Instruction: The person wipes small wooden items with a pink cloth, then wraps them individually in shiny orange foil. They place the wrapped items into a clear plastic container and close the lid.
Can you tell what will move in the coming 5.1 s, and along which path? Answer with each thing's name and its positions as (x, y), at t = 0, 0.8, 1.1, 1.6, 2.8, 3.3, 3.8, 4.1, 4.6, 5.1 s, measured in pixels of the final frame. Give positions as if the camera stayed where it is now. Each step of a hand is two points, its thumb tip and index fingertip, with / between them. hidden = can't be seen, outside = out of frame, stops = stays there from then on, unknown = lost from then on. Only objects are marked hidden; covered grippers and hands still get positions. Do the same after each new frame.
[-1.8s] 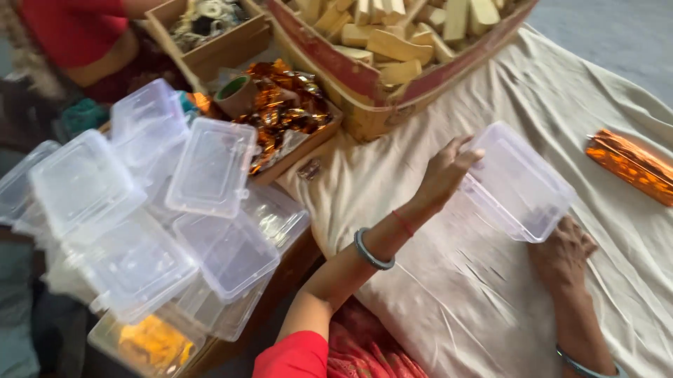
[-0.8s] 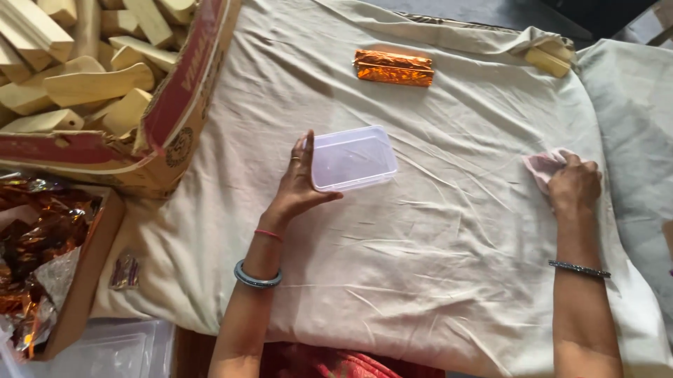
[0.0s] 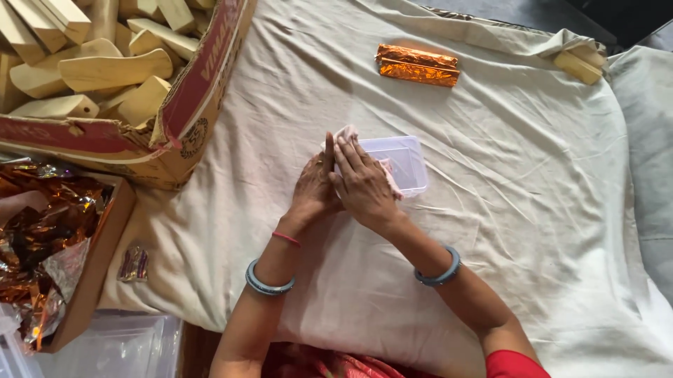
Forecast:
pink cloth: (363, 158) (376, 174) (389, 180) (415, 165) (496, 223) stops
left hand: (359, 202)/(323, 133) (358, 206)/(322, 135) (360, 210)/(327, 134) (362, 210)/(332, 136) (365, 209)/(331, 134) (366, 208)/(328, 136) (366, 211)/(331, 138) stops
right hand: (333, 175)/(338, 145) (345, 178)/(340, 154) (393, 195)/(379, 179) (380, 150)/(370, 137) (406, 205)/(408, 182) (410, 197)/(414, 180) (376, 204)/(372, 190) (367, 204)/(364, 187) (366, 200)/(364, 184) (364, 194)/(363, 182)

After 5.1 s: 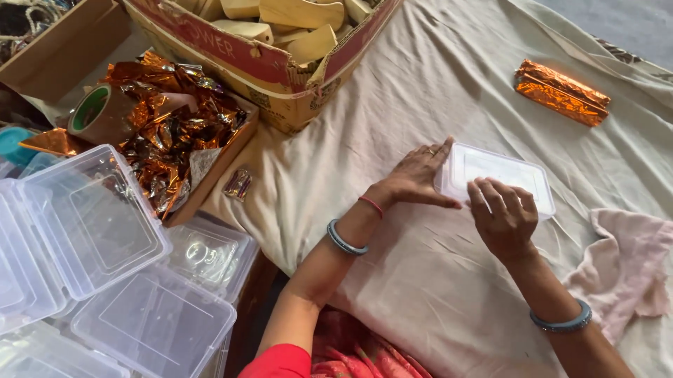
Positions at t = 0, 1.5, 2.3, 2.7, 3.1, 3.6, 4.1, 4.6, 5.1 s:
clear plastic hinged container: (497, 181) (494, 181) (478, 188) (482, 182) (485, 183) (480, 183) (490, 179) (482, 183) (483, 182)
pink cloth: (625, 268) (625, 268) (625, 268) (626, 286) (603, 294) (529, 208) (464, 200) (493, 222) (483, 206)
left hand: (457, 213)/(447, 136) (438, 213)/(456, 132) (448, 195)/(458, 146) (455, 193)/(457, 141) (446, 220)/(457, 140) (442, 218)/(457, 139) (441, 217)/(459, 138) stops
right hand: (465, 195)/(472, 182) (550, 129)/(590, 110) (579, 203)/(611, 187) (615, 247)/(620, 220) (565, 305)/(578, 262) (514, 204)/(514, 183) (461, 195)/(446, 179) (490, 199)/(496, 192) (481, 195)/(475, 176)

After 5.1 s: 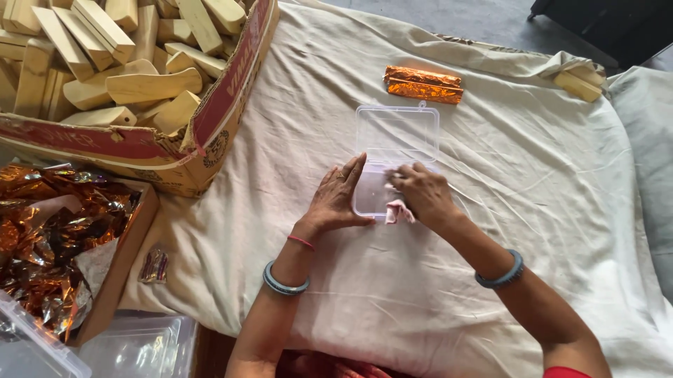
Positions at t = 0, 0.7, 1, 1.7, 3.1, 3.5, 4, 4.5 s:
clear plastic hinged container: (393, 183) (392, 173) (395, 171) (394, 169) (390, 177) (392, 175) (396, 170) (397, 170)
pink cloth: (399, 206) (538, 225) (564, 220) stops
orange foil-wrapped item: (423, 91) (423, 91) (423, 91) (420, 87) (386, 168) (390, 164) stops
left hand: (373, 225)/(363, 152) (370, 216)/(357, 147) (371, 214)/(356, 145) stops
right hand: (399, 194)/(388, 179) (536, 203)/(538, 183) (467, 119)/(467, 108) (439, 100)/(443, 92) (404, 178)/(400, 163) (411, 168)/(416, 158) (447, 82)/(447, 78) (438, 84)/(441, 76)

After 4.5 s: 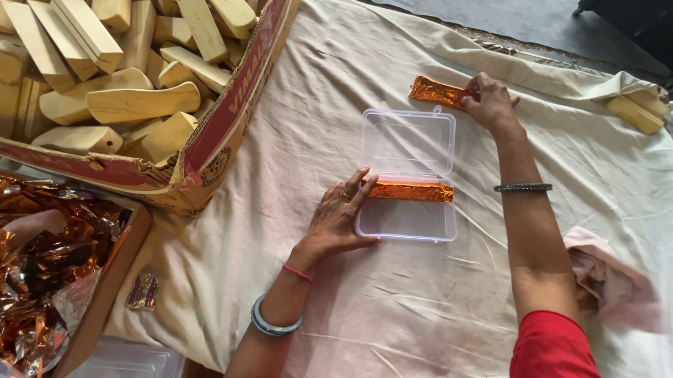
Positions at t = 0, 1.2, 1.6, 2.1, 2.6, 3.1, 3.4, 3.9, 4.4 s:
orange foil-wrapped item: (444, 94) (401, 226) (400, 225) (403, 225) (405, 221) (404, 220) (404, 220) (400, 216) (406, 206)
left hand: (378, 245)/(375, 175) (379, 251)/(369, 178) (384, 245)/(375, 205) (388, 245)/(370, 212) (355, 204)/(353, 199) (366, 209)/(368, 197) (368, 216)/(369, 200) (372, 237)/(367, 199) (378, 228)/(369, 183)
right hand: (462, 101)/(466, 92) (412, 225)/(406, 215) (436, 219)/(430, 206) (438, 227)/(438, 219) (449, 211)/(448, 197) (452, 208)/(455, 185) (443, 217)/(448, 191) (438, 214)/(439, 193) (444, 208)/(448, 186)

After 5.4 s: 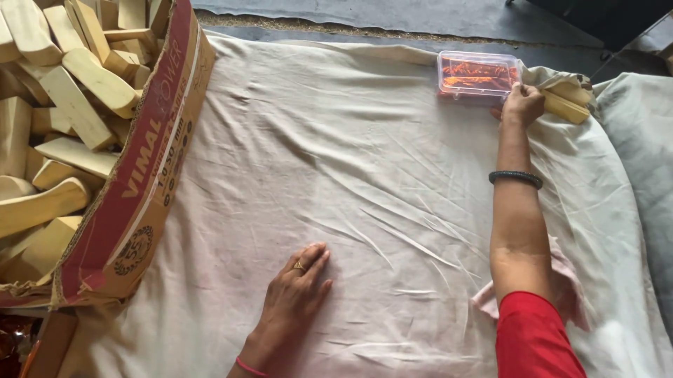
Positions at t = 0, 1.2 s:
clear plastic hinged container: (478, 78) (491, 67)
orange foil-wrapped item: (478, 71) (492, 61)
orange foil-wrapped item: (477, 84) (492, 76)
right hand: (517, 81)/(514, 85) (462, 89)/(476, 67)

